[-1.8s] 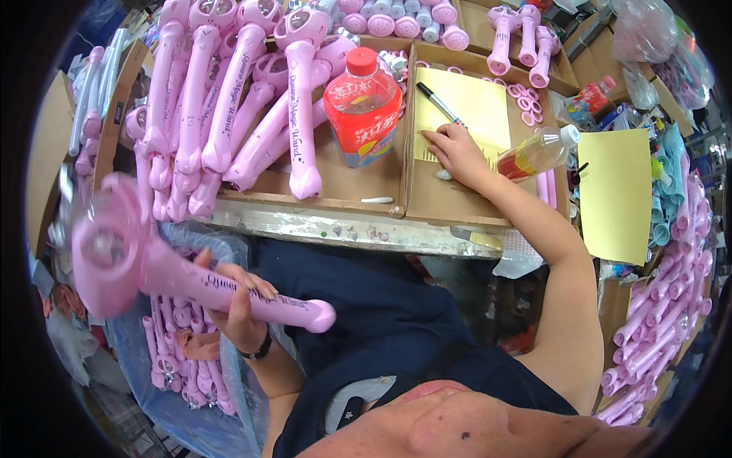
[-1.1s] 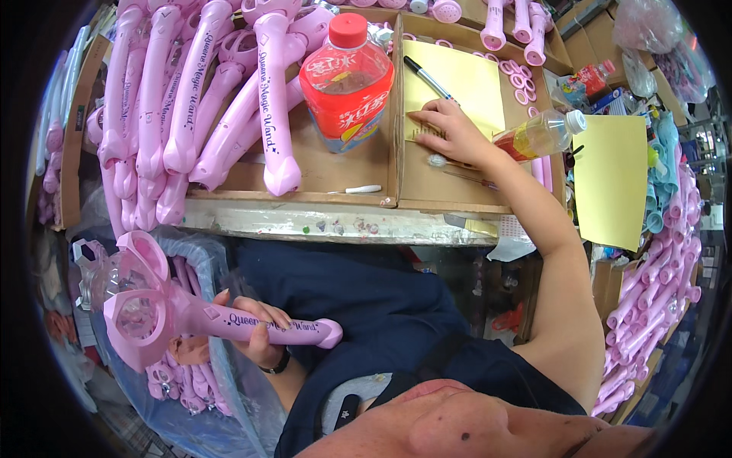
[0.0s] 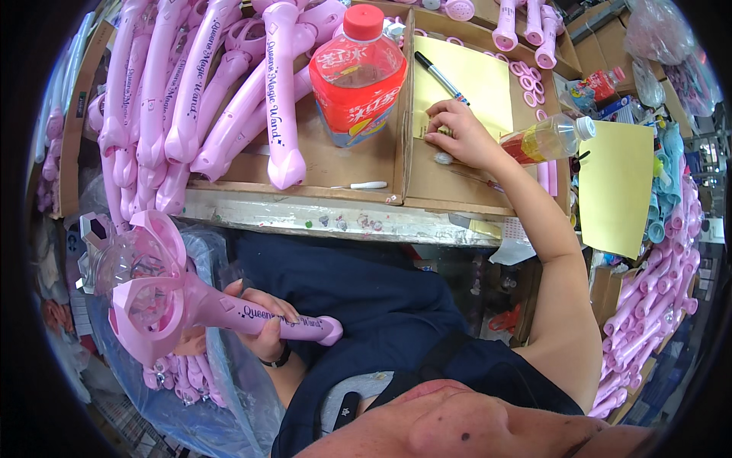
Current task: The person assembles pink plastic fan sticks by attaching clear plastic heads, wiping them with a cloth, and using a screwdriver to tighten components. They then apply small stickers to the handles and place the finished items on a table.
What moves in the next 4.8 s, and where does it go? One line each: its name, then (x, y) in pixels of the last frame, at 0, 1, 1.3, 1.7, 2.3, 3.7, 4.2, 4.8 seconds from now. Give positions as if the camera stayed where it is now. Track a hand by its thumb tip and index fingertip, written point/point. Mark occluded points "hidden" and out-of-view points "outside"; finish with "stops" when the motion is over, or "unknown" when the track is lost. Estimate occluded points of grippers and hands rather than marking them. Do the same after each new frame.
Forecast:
pink toy wand with clear head: (204, 307) (205, 299) (204, 298) (204, 296) (264, 307) (224, 322) (226, 323) (229, 325)
small clear printed sticker: hidden hidden (442, 113) (457, 96) (301, 252) hidden (283, 280) (279, 276)
left hand: (277, 320)/(232, 276) (276, 316)/(234, 270) (278, 316)/(236, 270) (279, 317)/(239, 272) (328, 346)/(298, 294) (229, 359)/(195, 319) unknown
right hand: (429, 138)/(434, 133) (433, 130)/(436, 126) (445, 105)/(448, 105) (471, 85)/(468, 90) (322, 276)/(325, 278) (343, 259)/(354, 217) (300, 266)/(305, 257) (293, 264)/(299, 255)

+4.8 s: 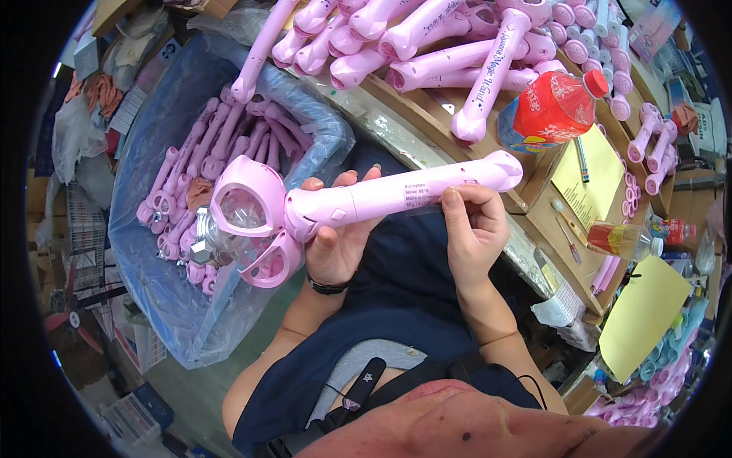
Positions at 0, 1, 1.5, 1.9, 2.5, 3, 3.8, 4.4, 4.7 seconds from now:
pink toy wand with clear head: (347, 204) (350, 209) (348, 201) (350, 204) (349, 203) (347, 206) (344, 211) (318, 74) (322, 101)
small clear printed sticker: (421, 197) (423, 197) (465, 187) (422, 198) (418, 197) (418, 196) (413, 196) (381, 192) (369, 191)
right hand: (444, 195)/(453, 192) (441, 195)/(451, 195) (492, 182)/(490, 183) (447, 198)/(456, 194) (442, 196)/(450, 192) (440, 194)/(449, 192) (438, 188)/(480, 171) (367, 209)/(390, 178) (367, 265)/(366, 230)

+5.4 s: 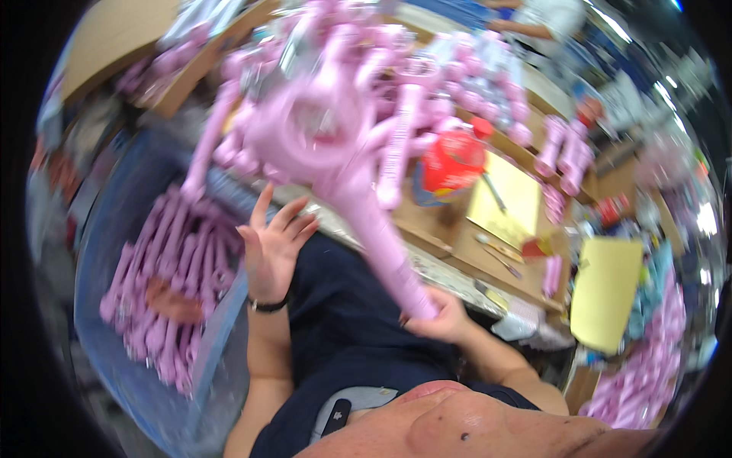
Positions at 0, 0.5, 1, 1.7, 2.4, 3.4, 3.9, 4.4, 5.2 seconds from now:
pink toy wand with clear head: (349, 192) (553, 109) (540, 118) (527, 123) stops
pink toy wand with clear head: (334, 48) (334, 48) (334, 48) (193, 90) (295, 297) (290, 296) (313, 287) (283, 286) (269, 279)
small clear printed sticker: hidden hidden hidden hidden hidden (510, 207) (359, 242) (359, 234) (445, 212)
left hand: (241, 230)/(281, 193) (316, 265)/(326, 263) (279, 147)/(274, 137) (181, 163)/(176, 122) (280, 324)/(278, 304) (282, 319)/(283, 296) (325, 305)/(347, 244) (290, 293)/(300, 239) (274, 288)/(270, 260)
right hand: (405, 324)/(401, 296) (539, 123)/(540, 134) (534, 127)/(540, 136) (485, 230)/(492, 218) (485, 229)/(489, 225) (527, 201)/(523, 203) (354, 270)/(363, 261) (378, 232)/(379, 220) (420, 262)/(449, 227)

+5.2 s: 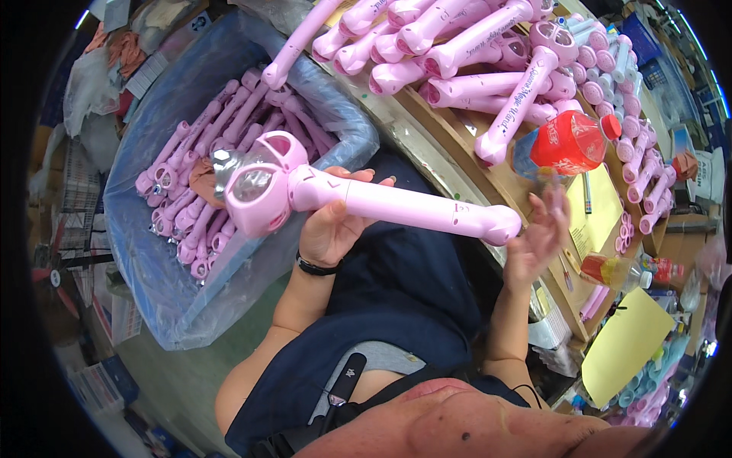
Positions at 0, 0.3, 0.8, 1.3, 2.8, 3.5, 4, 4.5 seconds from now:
pink toy wand with clear head: (349, 197) (357, 218) (357, 223) (359, 220) (359, 98) (341, 164) (694, 125) (658, 158)
small clear printed sticker: (554, 195) (467, 222) (432, 218) (431, 216) hidden (360, 202) hidden hidden
left hand: (341, 205)/(346, 172) (372, 242)/(356, 206) (374, 247)/(353, 213) (375, 245)/(354, 213) (374, 153)/(357, 114) (256, 149)/(336, 98) (401, 155)/(416, 153) (329, 204)/(336, 201)
right hand: (508, 235)/(550, 212) (496, 221)/(498, 218) (460, 221)/(465, 217) (458, 218)/(461, 215) (390, 222)/(413, 199) (391, 281)/(398, 250) (680, 145)/(669, 141) (650, 155)/(643, 165)

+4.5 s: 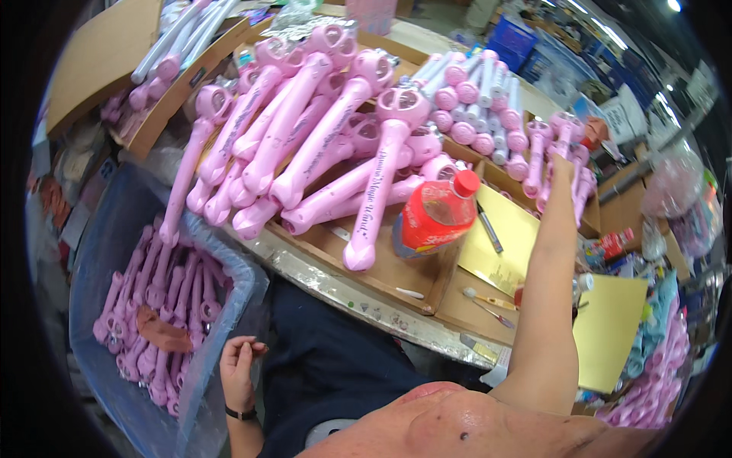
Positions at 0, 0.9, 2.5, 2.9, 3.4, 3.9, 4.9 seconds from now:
pink toy wand with clear head: (295, 105) (269, 82) (243, 349) (239, 348) (245, 344) stops
white-capped bottle of yellow drink: (555, 284) (555, 284) (503, 246) (493, 242) stops
left hand: (245, 343)/(251, 338) (265, 127)/(250, 91) (218, 355)/(248, 330) (214, 354)/(239, 327) (220, 351)/(246, 320) stops
right hand: (552, 150)/(549, 163) (497, 236)/(500, 225) (495, 249)/(528, 224) (482, 279)/(498, 251) (496, 277)/(498, 270) stops

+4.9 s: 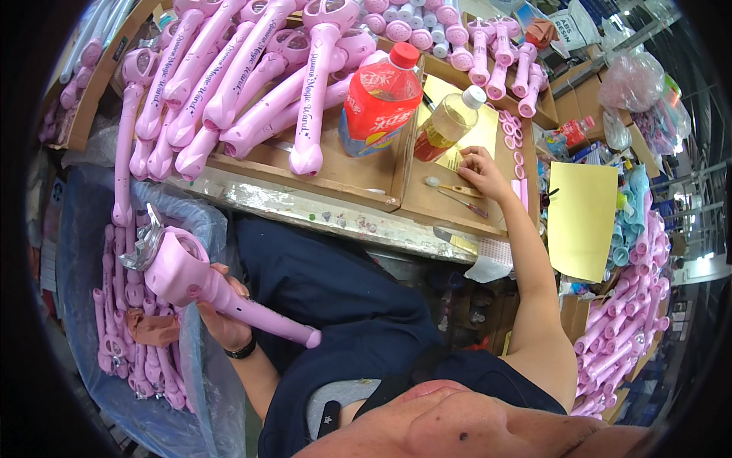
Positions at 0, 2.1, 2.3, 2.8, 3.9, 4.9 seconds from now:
pink toy wand with clear head: (217, 293) (193, 280) (214, 285) (225, 286) (225, 290) (165, 176)
small clear printed sticker: (460, 159) hidden (375, 154) (287, 241) (280, 239) hidden
left hand: (195, 307)/(209, 266) (142, 313)/(147, 263) (178, 336)/(180, 265) (202, 338)/(186, 279) (208, 346)/(191, 280) (193, 225)/(161, 203)
right hand: (460, 170)/(462, 167) (316, 284)/(326, 215) (362, 189)/(391, 153) (310, 228)/(313, 223) (298, 233)/(307, 225) (260, 270)/(270, 239)

